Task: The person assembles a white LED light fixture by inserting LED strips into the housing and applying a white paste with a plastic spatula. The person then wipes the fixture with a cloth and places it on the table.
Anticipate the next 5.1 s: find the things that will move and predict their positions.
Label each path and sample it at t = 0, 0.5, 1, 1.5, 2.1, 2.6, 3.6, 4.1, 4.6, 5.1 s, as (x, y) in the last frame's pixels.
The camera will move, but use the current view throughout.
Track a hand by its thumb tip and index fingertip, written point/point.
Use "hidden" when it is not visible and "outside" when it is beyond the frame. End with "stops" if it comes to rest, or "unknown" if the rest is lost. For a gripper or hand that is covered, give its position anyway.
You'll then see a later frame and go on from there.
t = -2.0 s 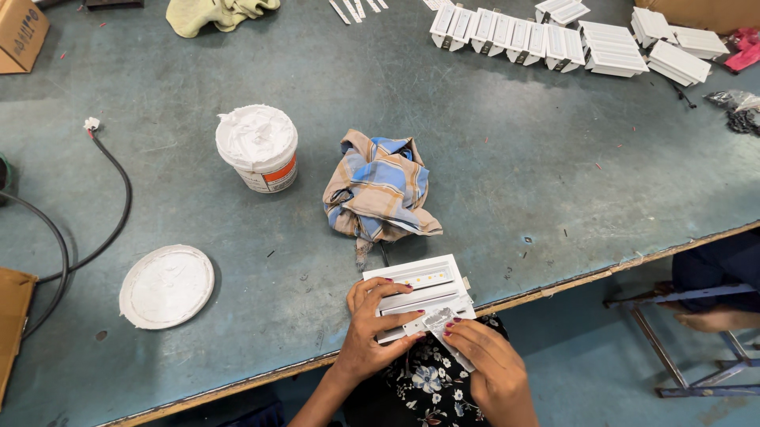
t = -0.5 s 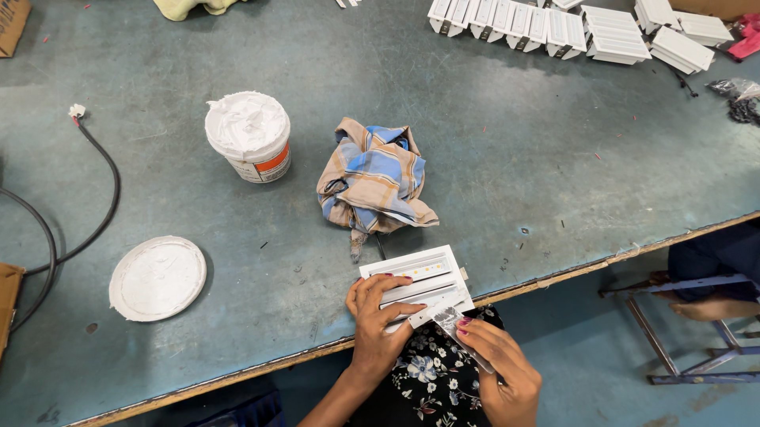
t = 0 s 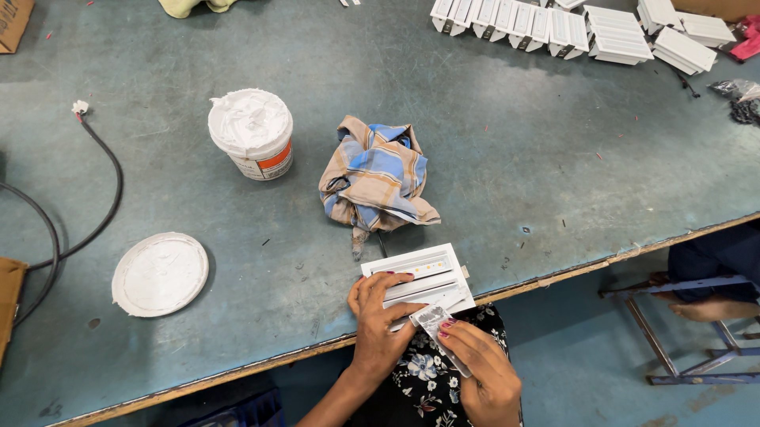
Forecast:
white LED fixture housing: (418, 286) (416, 290) (413, 289) (413, 284) (415, 282) (425, 279) (439, 278) (442, 280) stops
flat paste spatula card: (442, 333) (435, 340) (437, 341) (435, 325) (436, 323) (460, 306) (498, 302) (510, 309) (500, 322) (506, 310)
white LED strip: (435, 305) (435, 308) (432, 309) (431, 302) (432, 301) (444, 298) (457, 296) (460, 299) stops
left hand: (419, 317)/(423, 308) (417, 321)/(423, 315) (415, 318)/(421, 314) (412, 315)/(419, 308) (417, 311)/(423, 305) (425, 308)/(433, 301) (436, 308)/(446, 296) (452, 317)/(449, 298) stops
right hand: (465, 355)/(446, 333) (460, 368)/(435, 340) (473, 374)/(442, 343) (471, 351)/(441, 324) (476, 351)/(442, 324) (498, 329)/(469, 306) (525, 320)/(502, 300) (530, 322)/(516, 306) (523, 348)/(506, 319) (530, 333)/(511, 307)

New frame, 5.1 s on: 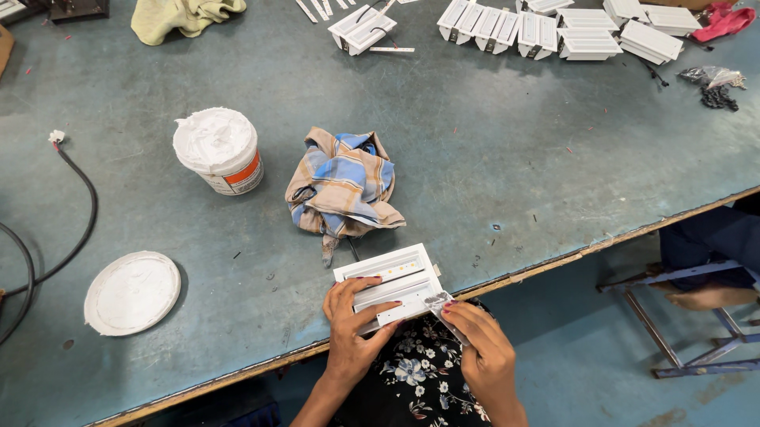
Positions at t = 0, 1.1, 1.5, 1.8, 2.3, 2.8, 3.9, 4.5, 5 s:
white LED fixture housing: (389, 287) (390, 286) (385, 282) (380, 280) (379, 282) (379, 283) (382, 269) (374, 278) (366, 286)
flat paste spatula card: (448, 313) (452, 317) (472, 282) (464, 281) (445, 289) (458, 290) (356, 300) (166, 302) (159, 320)
white LED strip: (407, 307) (409, 306) (405, 300) (399, 298) (396, 304) (399, 305) hidden (391, 289) (381, 301)
left hand: (398, 325)/(397, 306) (401, 327)/(399, 308) (396, 324)/(395, 305) (393, 320)/(392, 303) (392, 322)/(392, 306) (392, 324)/(391, 307) (388, 313)/(380, 293) (387, 307)/(380, 293) (377, 317)/(370, 301)
right hand: (473, 335)/(451, 311) (476, 332)/(472, 313) (477, 274)/(478, 263) (466, 270)/(465, 260) (446, 279)/(446, 266) (463, 278)/(462, 269) (380, 304)/(381, 287) (182, 312)/(178, 295) (181, 335)/(174, 287)

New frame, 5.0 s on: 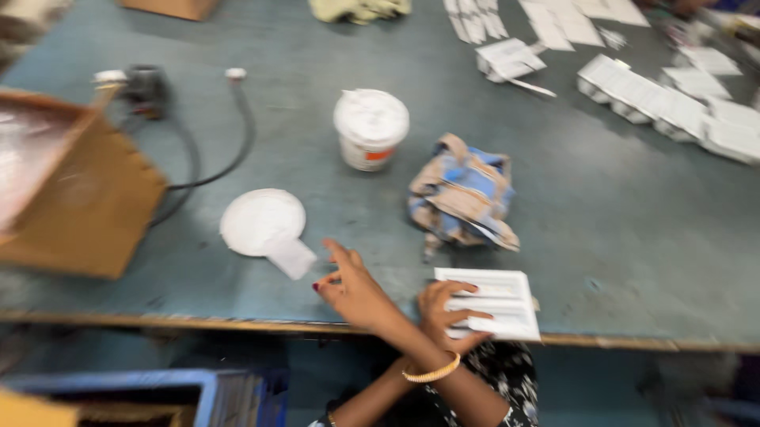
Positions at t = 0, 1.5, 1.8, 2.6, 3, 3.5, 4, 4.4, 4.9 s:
white LED fixture housing: (487, 304) (507, 317) (507, 320) stops
white LED strip: (499, 324) (510, 338) (509, 338) (505, 339) stops
left hand: (489, 337)/(487, 320) (477, 353)/(475, 331) (476, 358)/(475, 336) (472, 353)/(473, 343) (473, 350)/(468, 343) (470, 346)/(466, 340) (473, 342)/(475, 319) (470, 345)/(471, 327) (469, 345)/(466, 333)
right hand: (323, 285)/(326, 241) (557, 356)/(548, 341) (557, 350)/(545, 340) (551, 340)/(548, 351) (545, 335)/(548, 351) (542, 340)/(544, 356) (544, 342)/(542, 358) (542, 339)/(542, 354) (536, 332)/(545, 349)

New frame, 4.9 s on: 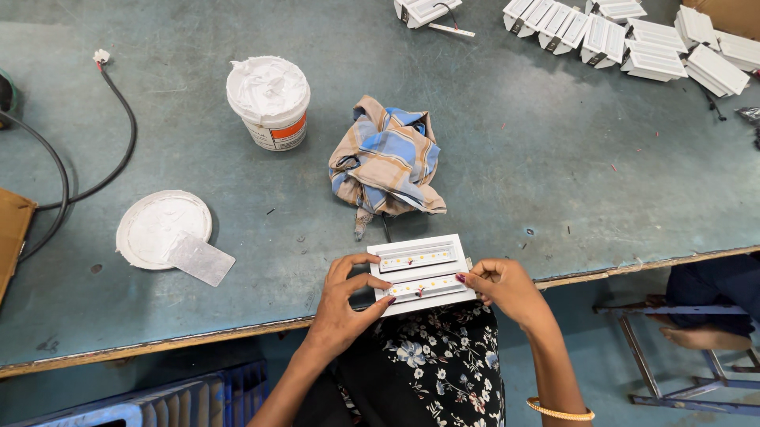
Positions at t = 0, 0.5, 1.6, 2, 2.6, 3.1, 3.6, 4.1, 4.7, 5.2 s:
white LED fixture housing: (422, 275) (420, 278) (423, 273) (422, 273) (411, 266) (406, 249) (393, 245) (392, 244) (396, 248) (394, 252)
white LED strip: (425, 287) (422, 290) (425, 284) (424, 285) (415, 275) hidden hidden hidden (401, 246) (402, 260)
blue and tan plaid cloth: (385, 160) (385, 160) (385, 160) (385, 160) (385, 160) (385, 160) (385, 160) (385, 160) (385, 160) (364, 148)
left hand: (389, 303)/(386, 292) (389, 304)/(385, 291) (395, 301)/(393, 289) (394, 301)/(392, 289) (388, 292)/(384, 279) (384, 275)/(376, 262) (376, 275)/(365, 250) (375, 271)/(350, 232) (375, 276)/(369, 259) (372, 281)/(368, 269)
right hand: (460, 276)/(470, 290) (456, 282)/(472, 293) (441, 308)/(410, 289) (450, 304)/(420, 285) (368, 209)/(329, 154) (266, 229)/(199, 204) (254, 233)/(199, 208) (251, 235)/(189, 215) (244, 223)/(216, 209) (354, 165)/(335, 129)

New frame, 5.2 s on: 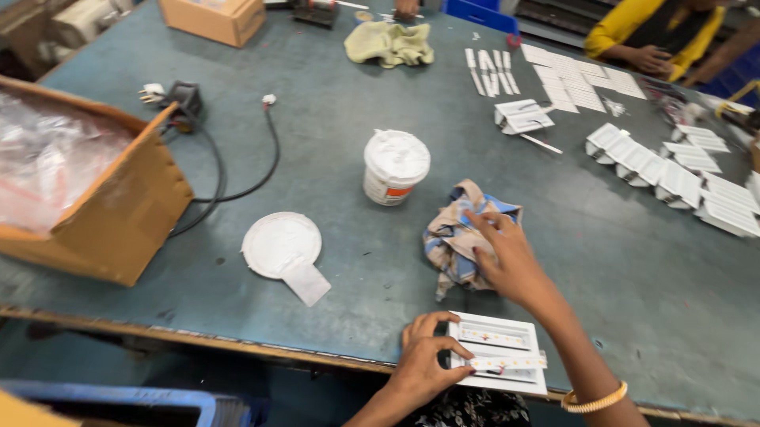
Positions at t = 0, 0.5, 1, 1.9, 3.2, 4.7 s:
white LED fixture housing: (498, 352) (500, 359) (501, 370) (511, 364) (510, 369) (519, 371)
white LED strip: (506, 363) (507, 369) (509, 380) (513, 379) (513, 385) (521, 387)
left hand: (469, 375)/(467, 361) (470, 381)/(467, 369) (468, 393)/(469, 377) (476, 385)/(474, 373) (480, 388)/(480, 378) (488, 400)/(490, 382)
right hand: (476, 256)/(467, 220) (490, 258)/(483, 253) (540, 310)/(550, 280) (552, 400)/(552, 384) (540, 391)/(548, 395) (546, 398)/(548, 394)

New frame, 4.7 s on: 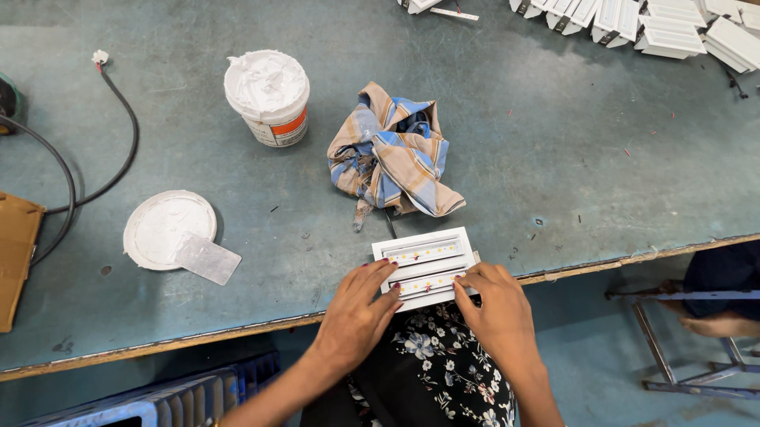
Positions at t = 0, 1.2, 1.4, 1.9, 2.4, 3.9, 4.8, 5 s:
left hand: (398, 306)/(397, 289) (412, 307)/(410, 289) (416, 306)/(420, 288) (420, 313)/(421, 286) (404, 315)/(418, 288) (405, 323)/(413, 299) stops
right hand: (455, 285)/(460, 280) (457, 285)/(459, 279) (455, 286)/(457, 278) (476, 300)/(480, 296) (399, 316)/(388, 327) (418, 322)/(422, 301) (416, 324)/(422, 308) (420, 321)/(425, 302)

